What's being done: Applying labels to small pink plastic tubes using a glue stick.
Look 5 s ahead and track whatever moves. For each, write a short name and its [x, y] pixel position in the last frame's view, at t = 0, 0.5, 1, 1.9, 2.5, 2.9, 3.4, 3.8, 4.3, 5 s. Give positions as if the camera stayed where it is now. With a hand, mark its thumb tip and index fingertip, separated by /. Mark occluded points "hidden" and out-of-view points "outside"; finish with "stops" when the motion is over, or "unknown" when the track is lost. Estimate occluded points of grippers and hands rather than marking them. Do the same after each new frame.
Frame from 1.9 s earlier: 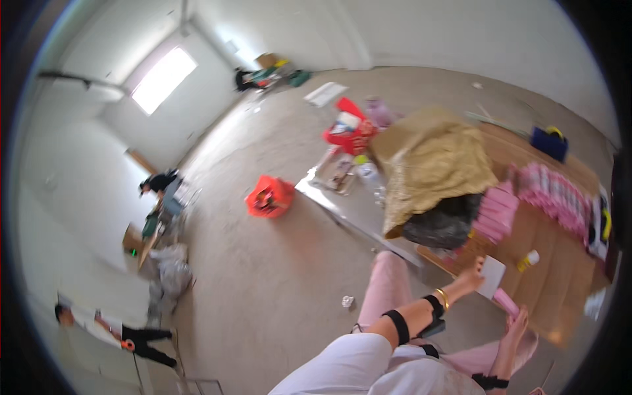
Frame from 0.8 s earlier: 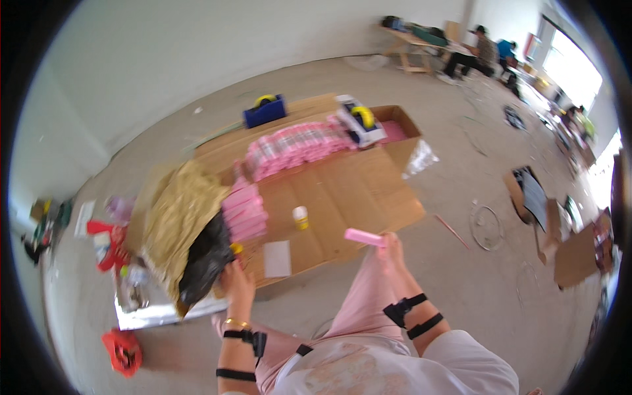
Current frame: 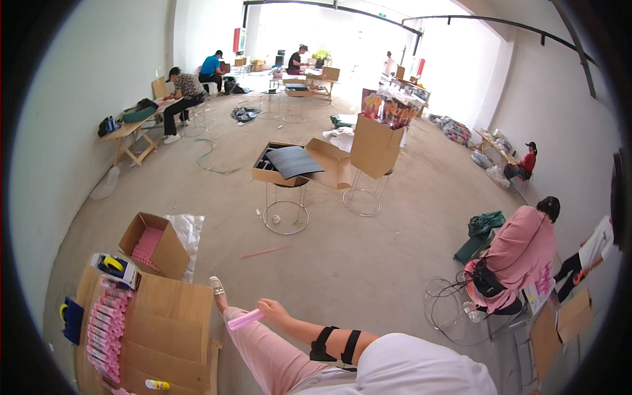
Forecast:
pink plastic tube: [246, 319] [289, 289] [306, 283] [313, 281] [371, 193] [376, 191] [377, 191] [377, 190] [377, 189] [320, 255]
left hand: outside outside [203, 388]/[192, 386] [220, 363]/[208, 361] [225, 360]/[215, 360] [221, 364]/[211, 364] [222, 364]/[213, 365] [217, 367]/[209, 368] [212, 373]/[205, 375] [208, 384]/[202, 387]
right hand: [258, 303]/[257, 311] [305, 278]/[301, 284] [323, 273]/[318, 280] [332, 271]/[328, 280] [390, 185]/[389, 182] [394, 177]/[402, 170] [393, 176]/[402, 171] [395, 176]/[403, 170] [393, 175]/[401, 167] [329, 236]/[325, 235]

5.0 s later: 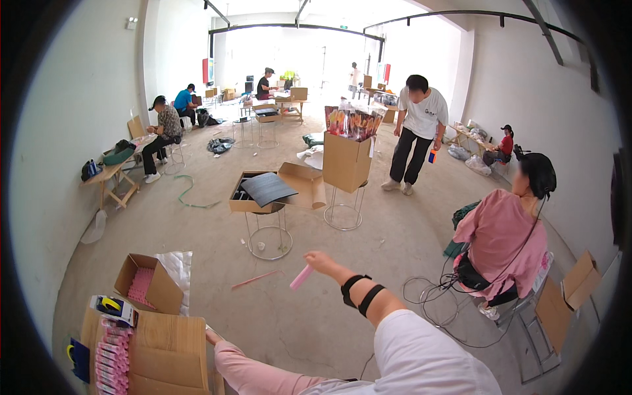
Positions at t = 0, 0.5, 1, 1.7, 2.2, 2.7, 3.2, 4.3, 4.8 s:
pink plastic tube: [301, 276] [314, 319] [329, 332] [329, 338] [293, 333] [201, 382] [197, 390] [224, 393] outside
right hand: [306, 257]/[303, 256] [315, 302]/[316, 303] [331, 315]/[332, 316] [331, 323]/[330, 323] [295, 318]/[290, 321] [196, 363]/[195, 370] [195, 372]/[195, 375] [219, 374]/[219, 381] [202, 394]/outside

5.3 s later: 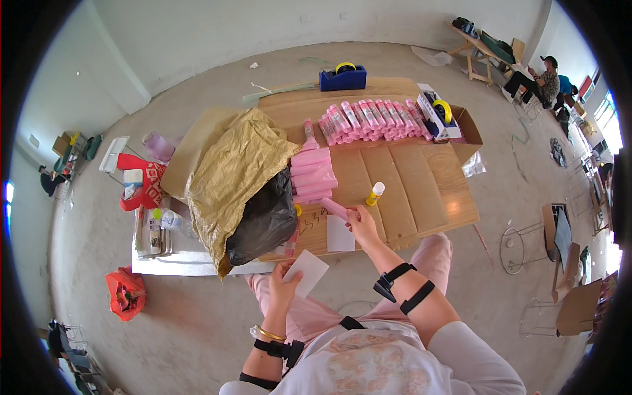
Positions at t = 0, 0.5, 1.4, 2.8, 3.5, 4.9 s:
pink plastic tube: [336, 208] [310, 222] [318, 223] stops
white paper label: [340, 234] [340, 234] [339, 232] [363, 245] [377, 242] [373, 242]
white paper label: [306, 274] [308, 277] [310, 263] [364, 266] [379, 265] hidden
left hand: [301, 271]/[293, 263] [302, 272]/[301, 271] [303, 267]/[303, 257] [358, 251]/[358, 241] [361, 266]/[356, 253] [356, 264]/[363, 244]
right hand: [350, 208]/[347, 210] [310, 234]/[322, 226] [349, 249]/[345, 227] [377, 242]/[376, 245] [388, 237]/[388, 239] [379, 205]/[382, 198]

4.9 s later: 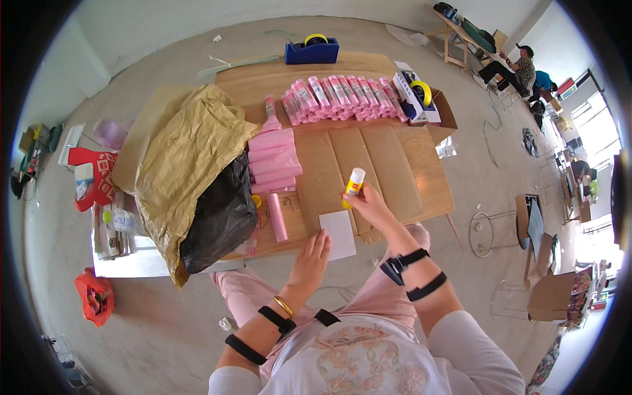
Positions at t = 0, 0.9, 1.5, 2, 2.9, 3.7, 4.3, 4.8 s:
yellow and white glue stick: [354, 187] [355, 215] [354, 215] [357, 213] [339, 216] [334, 215] [350, 213] [363, 209]
left hand: [321, 260]/[327, 238] [321, 262]/[328, 237] [322, 262]/[334, 239] [322, 262]/[334, 240] [334, 257]/[341, 236] stops
right hand: [346, 195]/[349, 187] [362, 211]/[359, 212] [363, 210]/[360, 213] [362, 210]/[360, 211] [333, 220]/[339, 214] [328, 219]/[333, 212] [343, 219]/[348, 211] [355, 213]/[361, 205]

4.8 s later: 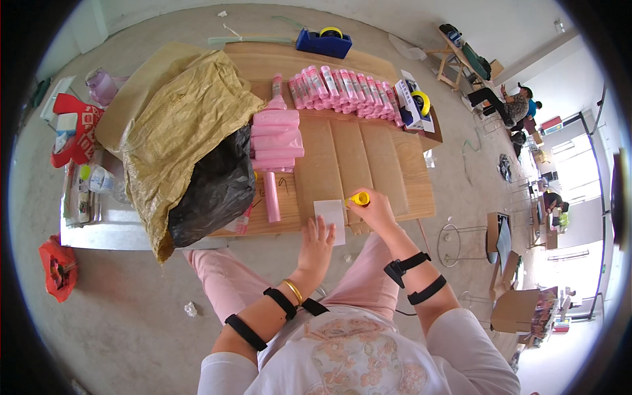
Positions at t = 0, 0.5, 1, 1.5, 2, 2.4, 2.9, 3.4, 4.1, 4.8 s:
yellow and white glue stick: [358, 199] [325, 206] [354, 206] [352, 197] [323, 197] [323, 195] [327, 195] [336, 195] [353, 196] [340, 203]
right hand: [350, 203]/[355, 197] [319, 210]/[323, 202] [348, 210]/[352, 202] [345, 199]/[349, 194] [318, 201]/[322, 196] [318, 200]/[322, 194] [320, 202]/[324, 194] [330, 202]/[333, 195] [345, 202]/[349, 197] [332, 209]/[336, 202]

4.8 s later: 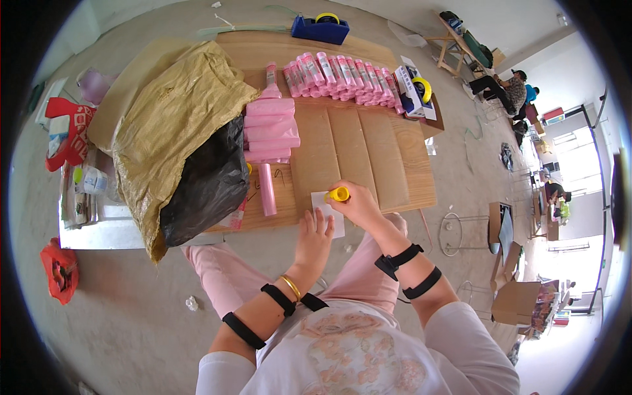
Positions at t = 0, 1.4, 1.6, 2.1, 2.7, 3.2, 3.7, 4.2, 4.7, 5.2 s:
pink plastic tube: [268, 190] [268, 190] [268, 190] [263, 188] [372, 243] [398, 233] [403, 251] [407, 266] [379, 239] [408, 230]
yellow and white glue stick: [338, 195] [384, 178] [369, 174] [378, 177] stops
left hand: [323, 237]/[330, 216] [326, 234]/[324, 213] [316, 229]/[309, 210] [269, 197]/[254, 187] [363, 253]/[353, 231] [381, 211]/[397, 209] [397, 244]/[387, 226] [404, 258]/[391, 260] [359, 235]/[341, 234] [368, 224]/[365, 227]
right hand: [331, 200]/[334, 193] [370, 185]/[373, 174] [356, 185]/[366, 172] [373, 215]/[380, 204] [385, 253]/[379, 228] [409, 289]/[435, 233] [425, 266]/[428, 244] [440, 247]/[429, 251] [399, 236]/[391, 232] [436, 231]/[430, 228]

